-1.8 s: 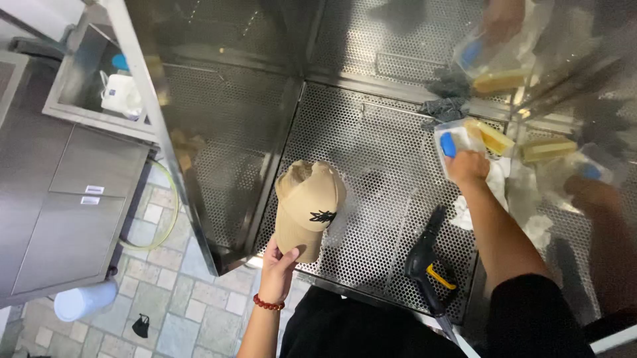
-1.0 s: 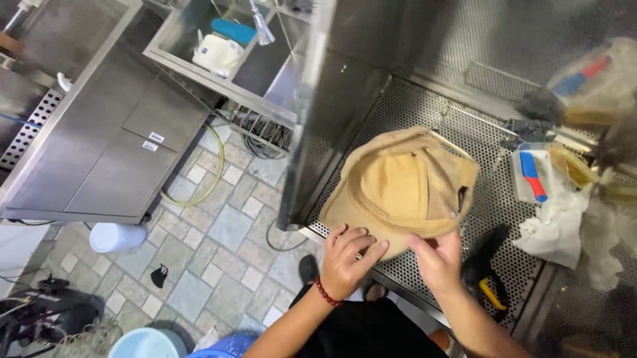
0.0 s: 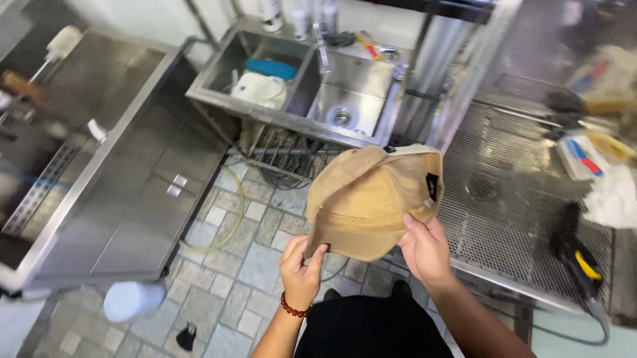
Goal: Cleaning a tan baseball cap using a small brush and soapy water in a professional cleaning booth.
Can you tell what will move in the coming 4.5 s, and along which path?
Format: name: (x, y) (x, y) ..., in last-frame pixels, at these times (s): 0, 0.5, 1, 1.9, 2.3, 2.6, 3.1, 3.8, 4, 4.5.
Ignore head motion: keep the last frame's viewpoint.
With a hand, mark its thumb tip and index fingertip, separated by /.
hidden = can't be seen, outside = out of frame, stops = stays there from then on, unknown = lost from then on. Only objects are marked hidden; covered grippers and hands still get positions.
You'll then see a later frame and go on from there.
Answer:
tan baseball cap: (372, 201) (447, 220) (374, 185) (303, 93) (269, 70) (214, 87) (259, 110) (268, 98) (270, 110) (259, 85)
left hand: (325, 246)/(319, 240) (393, 256)/(388, 246) (346, 227)/(338, 216) (229, 132)/(229, 126) (211, 105)/(210, 102) (186, 92)/(186, 92) (166, 112)/(166, 110) (183, 98)/(185, 96) stops
right hand: (407, 218)/(400, 196) (505, 239)/(485, 213) (388, 222)/(382, 205) (307, 116)/(318, 124) (282, 83)/(291, 85) (242, 96)/(242, 95) (271, 109)/(274, 110) (278, 99)/(281, 102) (285, 108)/(288, 109) (276, 83)/(279, 83)

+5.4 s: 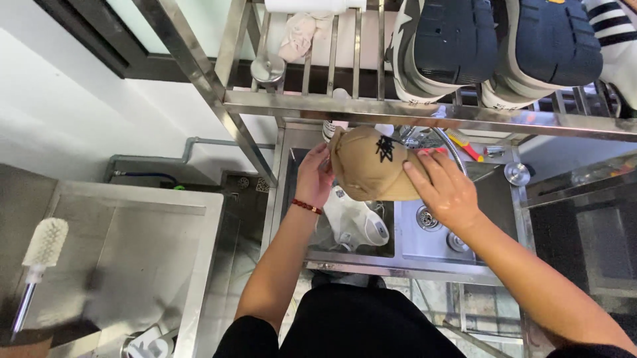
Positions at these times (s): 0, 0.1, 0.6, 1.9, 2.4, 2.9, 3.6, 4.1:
tan baseball cap: (374, 164) (376, 168) (392, 187) (401, 198) outside outside outside outside
left hand: (319, 151)/(326, 145) (319, 153)/(318, 143) (362, 177)/(376, 171) (392, 182)/(391, 171) outside unknown
right hand: (422, 181)/(407, 161) (434, 183)/(422, 165) (435, 215)/(429, 198) (520, 354)/(504, 340) outside outside outside outside

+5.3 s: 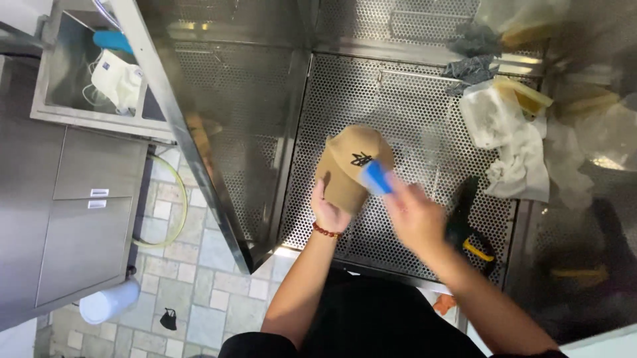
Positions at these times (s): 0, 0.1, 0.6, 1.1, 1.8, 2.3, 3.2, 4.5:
tan baseball cap: (353, 166) (354, 170) (347, 169) (348, 166) (346, 163) (346, 162) (350, 180) (355, 171)
small blue brush with red handle: (381, 182) (356, 183) (343, 189) (342, 192) (351, 207) (335, 213) (359, 201) (377, 199)
left hand: (317, 180)/(339, 159) (311, 179)/(339, 161) (297, 175)/(330, 158) (296, 174)/(336, 160) (285, 173)/(324, 156) (288, 174)/(324, 156) (305, 189)/(333, 168) (314, 194)/(339, 174)
right hand: (390, 191)/(396, 168) (360, 201)/(362, 179) (343, 210)/(348, 187) (341, 214)/(347, 192) (353, 222)/(356, 203) (342, 225)/(343, 210) (361, 217)/(366, 203) (375, 223)/(379, 204)

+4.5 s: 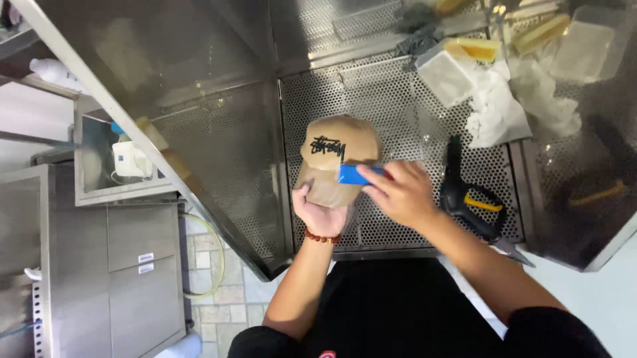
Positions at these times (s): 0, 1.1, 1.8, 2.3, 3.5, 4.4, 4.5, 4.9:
tan baseball cap: (336, 159) (339, 176) (347, 169) (341, 165) (331, 165) (322, 154) (315, 158) (322, 166)
small blue brush with red handle: (359, 175) (337, 150) (330, 179) (335, 167) (320, 200) (332, 199) (338, 205) (339, 200)
left hand: (306, 189)/(324, 166) (342, 209)/(339, 172) (348, 205)/(341, 173) (343, 205)/(332, 163) (284, 173)/(304, 152) (275, 167)/(296, 146) (269, 171)/(291, 149) (280, 179)/(302, 157)
right hand: (363, 196)/(358, 176) (340, 171)/(342, 144) (337, 191)/(339, 165) (336, 188)/(341, 160) (326, 215)/(322, 189) (336, 215)/(332, 190) (342, 217)/(339, 192) (342, 216)/(342, 190)

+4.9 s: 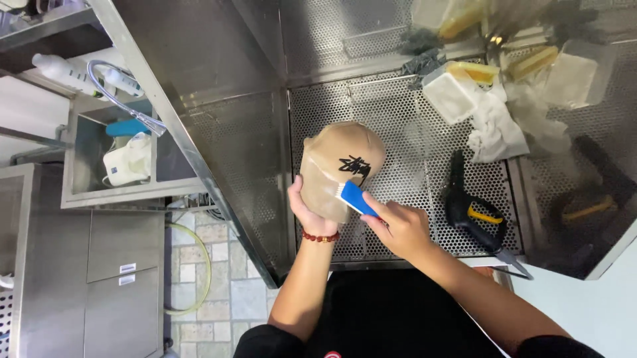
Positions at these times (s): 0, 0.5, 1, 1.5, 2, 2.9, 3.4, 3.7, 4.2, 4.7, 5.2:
tan baseball cap: (340, 167) (340, 160) (351, 178) (354, 169) (349, 168) (344, 158) (351, 164) (368, 163) (355, 151) (339, 159) (351, 174)
small blue brush with red handle: (359, 201) (354, 196) (351, 206) (347, 173) (350, 214) (367, 198) (363, 195) (358, 176) (343, 195) (380, 185) (379, 192)
left hand: (298, 178)/(320, 157) (343, 198)/(334, 162) (320, 186)/(335, 159) (327, 171)/(341, 155) (324, 164)/(338, 151) (314, 155)/(328, 140) (317, 160)/(338, 146) (331, 171)/(350, 156) (303, 168)/(326, 150) (290, 180)/(316, 155) (313, 191)/(335, 168)
right hand: (361, 217)/(363, 191) (356, 211)/(361, 183) (355, 220)/(358, 193) (353, 196)/(354, 169) (355, 229)/(356, 202) (372, 217)/(374, 193) (368, 212)/(370, 187) (361, 191)/(363, 169) (352, 212)/(349, 191) (378, 205)/(380, 187) (381, 206)/(379, 190)

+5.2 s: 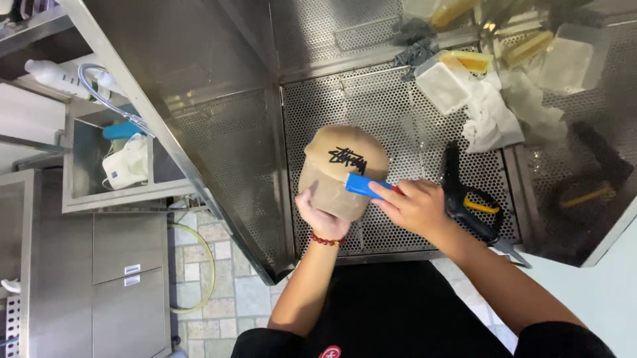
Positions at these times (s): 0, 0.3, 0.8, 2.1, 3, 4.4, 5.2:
tan baseball cap: (342, 171) (336, 177) (351, 197) (363, 205) (352, 196) (340, 202) (344, 194)
small blue brush with red handle: (369, 188) (374, 190) (360, 172) (420, 141) (446, 75) (353, 159) (365, 158)
left hand: (305, 189)/(327, 165) (299, 196)/(319, 169) (341, 217)/(345, 176) (349, 203)/(354, 177) (330, 211)/(326, 180) (321, 201)/(335, 171) (307, 171)/(335, 157)
right hand: (373, 202)/(368, 186) (378, 205)/(378, 182) (359, 184)/(380, 170) (417, 149)/(430, 132) (448, 82)/(465, 82) (351, 181)/(357, 157) (363, 180)/(372, 157)

